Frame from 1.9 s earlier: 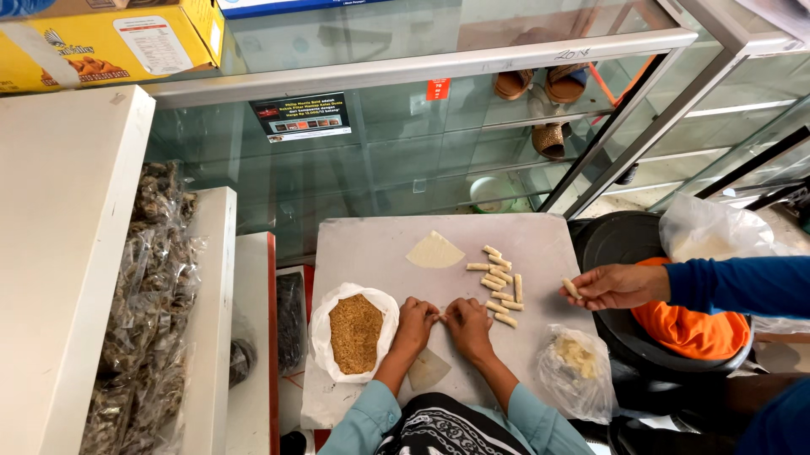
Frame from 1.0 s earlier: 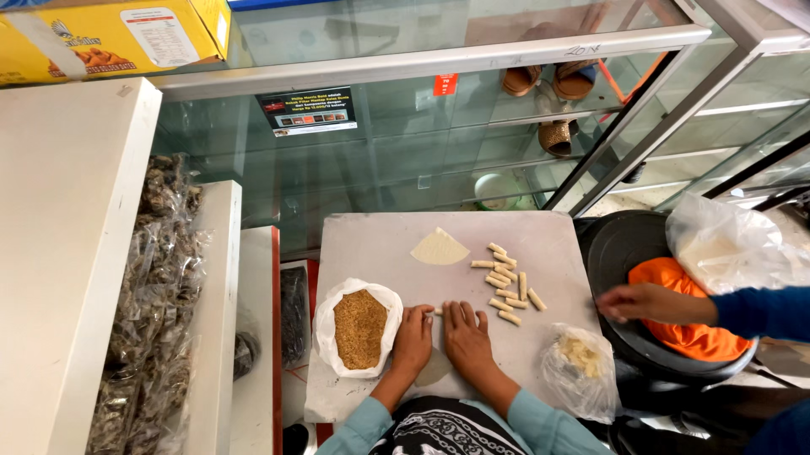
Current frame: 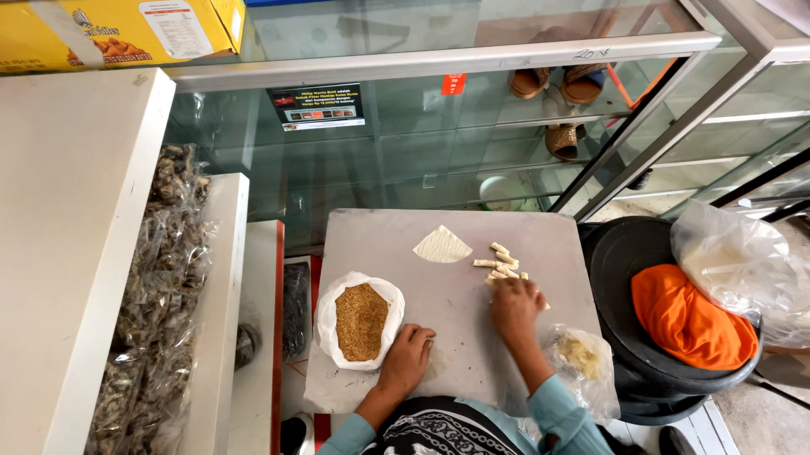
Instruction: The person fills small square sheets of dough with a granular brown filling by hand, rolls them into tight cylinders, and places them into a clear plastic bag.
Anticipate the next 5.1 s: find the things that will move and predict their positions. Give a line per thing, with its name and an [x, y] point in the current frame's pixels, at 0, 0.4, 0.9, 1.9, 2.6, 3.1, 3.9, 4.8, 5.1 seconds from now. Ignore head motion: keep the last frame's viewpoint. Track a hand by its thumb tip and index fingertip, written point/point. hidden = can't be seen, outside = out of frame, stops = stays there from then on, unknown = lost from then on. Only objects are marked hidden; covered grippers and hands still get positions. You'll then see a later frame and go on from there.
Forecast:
thin dough wrapper with brown filling: [435, 361] [433, 360] [427, 357] [444, 346] [444, 345] [442, 344] [442, 336] stops
left hand: [430, 342]/[431, 335] [423, 364]/[423, 348] [411, 358]/[417, 341] [427, 345]/[431, 331] [439, 353]/[440, 344] [433, 346]/[436, 340] [441, 364]/[438, 349] [437, 340]/[435, 333] [438, 344]/[436, 339]
right hand: [497, 293]/[499, 280] [521, 312]/[520, 303] [443, 361]/[436, 342] [470, 345]/[464, 339] [458, 354]/[457, 344] [445, 353]/[448, 344] [452, 356]/[447, 345] [451, 348]/[445, 341] [445, 348]/[446, 341]

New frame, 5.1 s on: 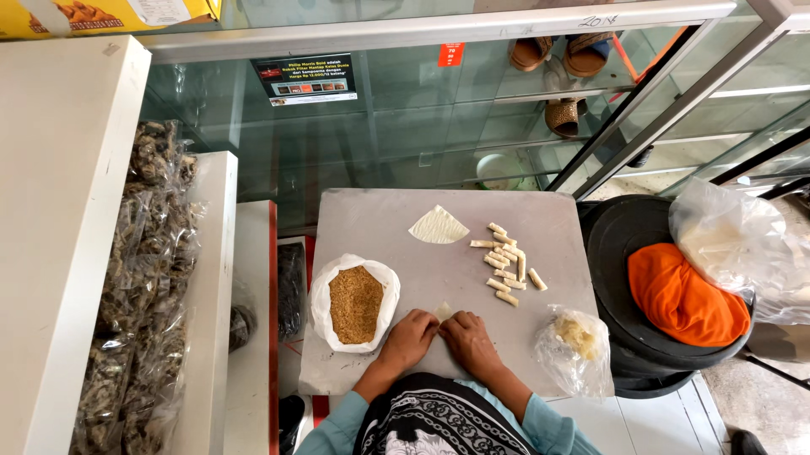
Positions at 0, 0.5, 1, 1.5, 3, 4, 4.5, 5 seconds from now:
thin dough wrapper with brown filling: [442, 316] [440, 314] [441, 315] [440, 316] [436, 304] [441, 310] [457, 302] [444, 317]
left hand: [435, 330]/[434, 324] [437, 323]/[431, 319] [437, 325]/[433, 320] [436, 316]/[433, 312] [431, 305]/[429, 302] [423, 312]/[427, 301] [429, 308]/[431, 300] [440, 308]/[446, 309]
right hand: [443, 333]/[444, 327] [443, 328]/[445, 323] [447, 326]/[445, 322] [446, 323]/[445, 319] [458, 326]/[445, 300] [442, 320]/[445, 295] [463, 301]/[452, 307] [461, 315]/[445, 318]

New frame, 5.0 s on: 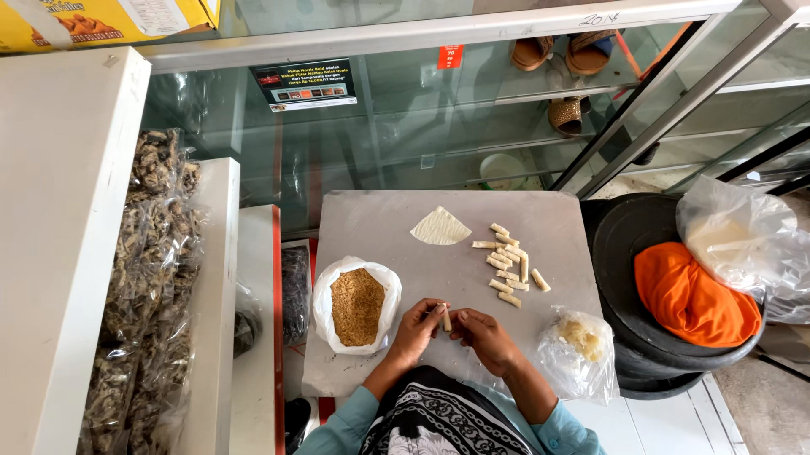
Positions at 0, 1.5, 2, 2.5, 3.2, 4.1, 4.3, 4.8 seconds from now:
thin dough wrapper with brown filling: [445, 318] [528, 280] stops
fan-shaped pale dough wrapper: [440, 229] [437, 224] [439, 308] [449, 309] [449, 309] [438, 319] [436, 312] [437, 307]
left hand: [443, 309]/[449, 310] [435, 329]/[429, 324] [421, 317]/[419, 308] [424, 326]/[418, 306] [421, 330]/[419, 313] [419, 327]/[414, 317] stops
right hand: [464, 315]/[448, 319] [437, 242]/[432, 237] [437, 334]/[431, 322] [385, 319]/[382, 297] [374, 289]/[372, 283] [426, 301]/[424, 304] [438, 313]/[441, 311] [454, 329]/[439, 309]

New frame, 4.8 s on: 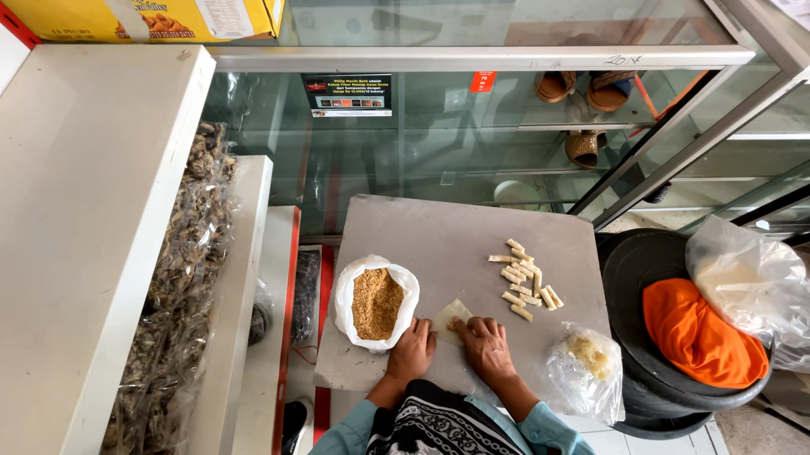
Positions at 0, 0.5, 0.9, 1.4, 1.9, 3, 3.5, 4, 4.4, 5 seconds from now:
left hand: [435, 335]/[430, 328] [436, 333]/[430, 325] [437, 332]/[431, 327] [442, 332]/[438, 326] [445, 331]/[444, 318] [454, 337]/[454, 313] [452, 336]/[452, 325] [455, 349]/[451, 330] [446, 329]/[450, 322] [454, 321]/[448, 314]
right hand: [468, 340]/[456, 319] [476, 334]/[472, 324] [475, 333]/[478, 324] [480, 333]/[484, 329] [479, 331]/[484, 322] [464, 331]/[465, 321] stops

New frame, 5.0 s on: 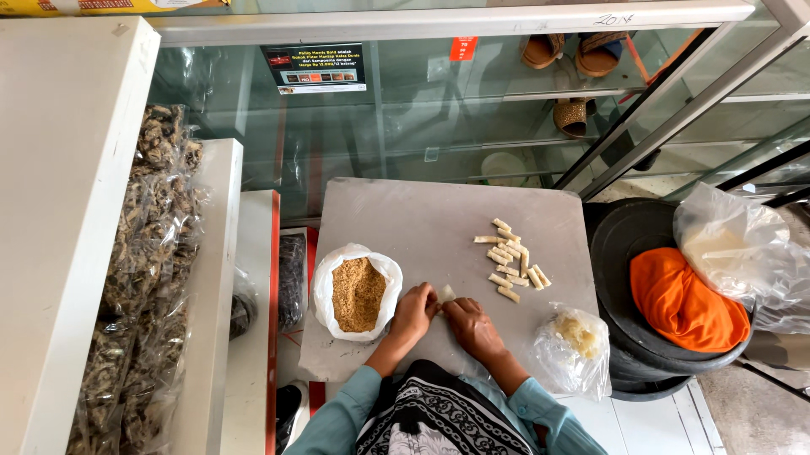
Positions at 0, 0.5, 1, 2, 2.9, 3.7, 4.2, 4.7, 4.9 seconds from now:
left hand: [438, 304]/[432, 297] [437, 313]/[435, 308] [438, 305]/[435, 301] [437, 298]/[433, 297] [435, 294]/[433, 291] [423, 297]/[428, 284] stops
right hand: [447, 317]/[445, 309] [447, 314]/[446, 306] [448, 311]/[446, 305] [446, 303]/[446, 300] [455, 314]/[448, 295] [455, 307]/[450, 280] [452, 301]/[448, 284] [519, 274]/[517, 263] [493, 288]/[488, 277]

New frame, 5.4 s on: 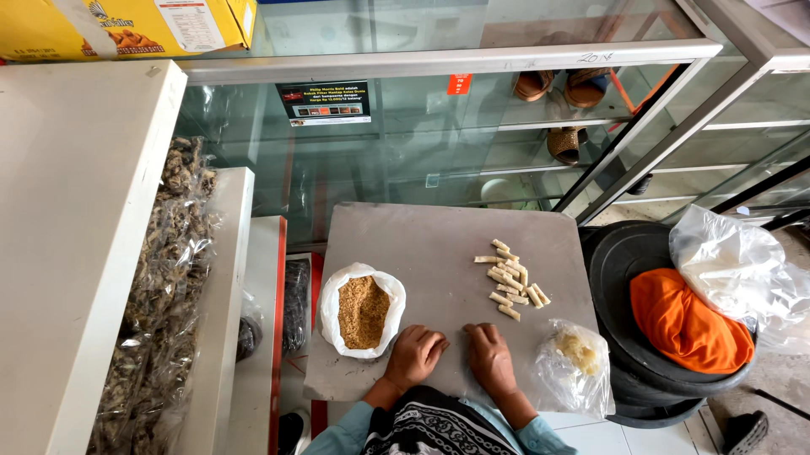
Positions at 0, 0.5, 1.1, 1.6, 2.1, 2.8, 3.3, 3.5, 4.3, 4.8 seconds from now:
empty clear plastic bag: hidden hidden hidden hidden hidden hidden outside outside outside [496, 412]
left hand: [444, 345]/[439, 342] [433, 366]/[426, 359] [431, 372]/[426, 366] [430, 367]/[425, 362] [436, 367]/[432, 362] [438, 373]/[433, 355] [436, 370]/[430, 351] [437, 371]/[432, 352] [501, 420]/[491, 402] [469, 387]/[473, 389]
right hand: [472, 341]/[466, 330] [488, 348]/[483, 335] [483, 359]/[480, 343] [483, 357]/[480, 340] [498, 384]/[498, 377] [518, 438]/[518, 431] outside outside [563, 435]/[557, 429] [570, 391]/[570, 372]

